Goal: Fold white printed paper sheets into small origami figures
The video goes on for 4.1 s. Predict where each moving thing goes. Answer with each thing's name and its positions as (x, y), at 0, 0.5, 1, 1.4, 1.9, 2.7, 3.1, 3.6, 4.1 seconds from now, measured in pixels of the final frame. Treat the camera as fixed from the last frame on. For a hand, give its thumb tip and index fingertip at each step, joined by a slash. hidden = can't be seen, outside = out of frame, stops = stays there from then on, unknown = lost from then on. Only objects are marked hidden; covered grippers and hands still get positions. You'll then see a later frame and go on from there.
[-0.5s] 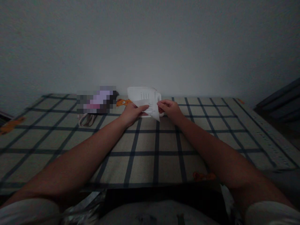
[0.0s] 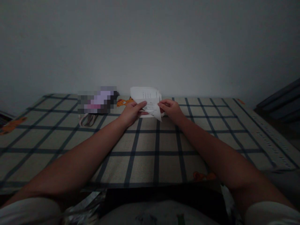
white printed paper sheet: (149, 100) (149, 100) (149, 99) (149, 99) (148, 99) (143, 97) (138, 97) stops
left hand: (147, 103)/(149, 103) (145, 101)/(148, 103) (141, 97)/(146, 101) (140, 96)/(146, 100) (150, 107)/(151, 106) (148, 105)/(147, 98) (146, 103)/(145, 97) (145, 102)/(144, 96) (150, 107)/(149, 103)

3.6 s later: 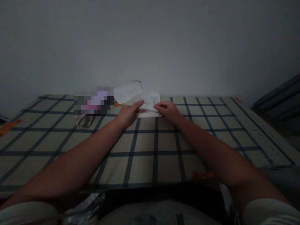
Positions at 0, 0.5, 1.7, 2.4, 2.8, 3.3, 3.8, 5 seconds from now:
white printed paper sheet: (135, 96) (136, 96) (151, 97) (154, 97) (156, 96) (156, 95) (156, 96) (153, 92)
left hand: (143, 102)/(142, 96) (148, 107)/(147, 102) (158, 104)/(157, 101) (154, 99)/(154, 99) (151, 95)/(151, 98) (147, 94)/(145, 95) (146, 92)/(148, 97) (158, 103)/(156, 102)
right hand: (154, 107)/(153, 108) (155, 107)/(155, 108) (160, 101)/(160, 103) (162, 98)/(162, 100) (165, 97)/(165, 99) (165, 98)/(166, 99) (165, 97)/(166, 99) (163, 99)/(163, 101)

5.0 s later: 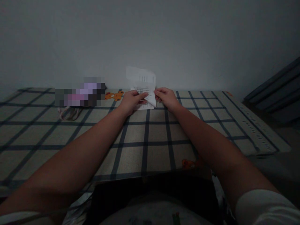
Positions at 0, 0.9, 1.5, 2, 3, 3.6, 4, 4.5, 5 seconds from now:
white printed paper sheet: (143, 84) (139, 79) (137, 77) (132, 75) (133, 75) (135, 75) (130, 77) (144, 86) (145, 87)
right hand: (154, 91)/(154, 93) (152, 92)/(152, 95) (151, 94)/(153, 98) (150, 94)/(151, 98) (149, 97)/(150, 101) (149, 99)/(151, 102) (150, 100)/(152, 101) (152, 91)/(154, 93) (154, 89)/(156, 92)

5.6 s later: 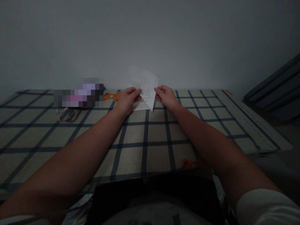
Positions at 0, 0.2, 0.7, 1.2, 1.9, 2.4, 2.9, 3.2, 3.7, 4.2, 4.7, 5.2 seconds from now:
white printed paper sheet: (147, 86) (146, 86) (144, 87) (144, 88) (146, 86) (147, 86) (147, 85) (147, 84) (147, 82) (148, 81) (148, 79) (151, 77)
left hand: (143, 90)/(140, 94) (140, 86)/(140, 92) (135, 84)/(134, 89) (132, 82)/(133, 87) (144, 90)/(142, 94) (143, 90)/(142, 93) (145, 92)/(143, 96) (146, 93)/(145, 96) (147, 93)/(147, 97) stops

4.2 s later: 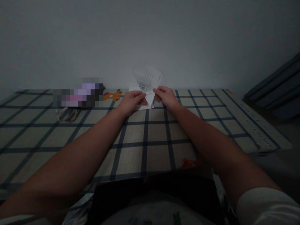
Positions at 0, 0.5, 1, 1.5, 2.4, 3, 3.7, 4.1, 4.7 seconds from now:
white printed paper sheet: (148, 81) (148, 79) (151, 77) (153, 74) (156, 71) (158, 70) (146, 83) (152, 86) (152, 83)
left hand: (147, 95)/(146, 98) (147, 95)/(145, 99) (147, 94)/(147, 99) (148, 97)/(147, 100) (149, 98)/(149, 98) (148, 96)/(148, 93) (143, 89)/(144, 88) (144, 92)/(143, 86) (143, 88)/(146, 93)
right hand: (153, 89)/(155, 93) (153, 89)/(155, 93) (151, 90)/(154, 94) (152, 89)/(154, 93) (155, 87)/(157, 91) (156, 86)/(158, 90) (156, 81)/(156, 84) (160, 83)/(160, 84) (162, 80)/(162, 85)

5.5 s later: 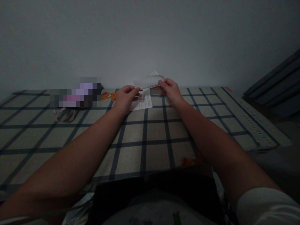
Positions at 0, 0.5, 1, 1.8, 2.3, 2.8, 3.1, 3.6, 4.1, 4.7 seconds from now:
white printed paper sheet: (150, 81) (150, 84) (144, 84) (145, 87) (144, 90) (137, 85) (137, 85) (135, 83) (140, 86) (142, 88)
left hand: (141, 88)/(138, 92) (145, 96)/(145, 89) (145, 93)/(145, 93) (147, 95)/(141, 99) (147, 97)/(143, 98) (143, 91)/(139, 92) (143, 91)/(138, 93) (140, 88)/(135, 92) (145, 92)/(140, 94) (147, 94)/(144, 98)
right hand: (158, 80)/(159, 84) (156, 83)/(158, 81) (153, 84)/(152, 85) (152, 87)/(154, 90) (151, 87)/(152, 90) (148, 97)/(149, 100) (148, 97)/(150, 102) (150, 97)/(149, 98) (149, 94)/(150, 97) (150, 92)/(151, 95)

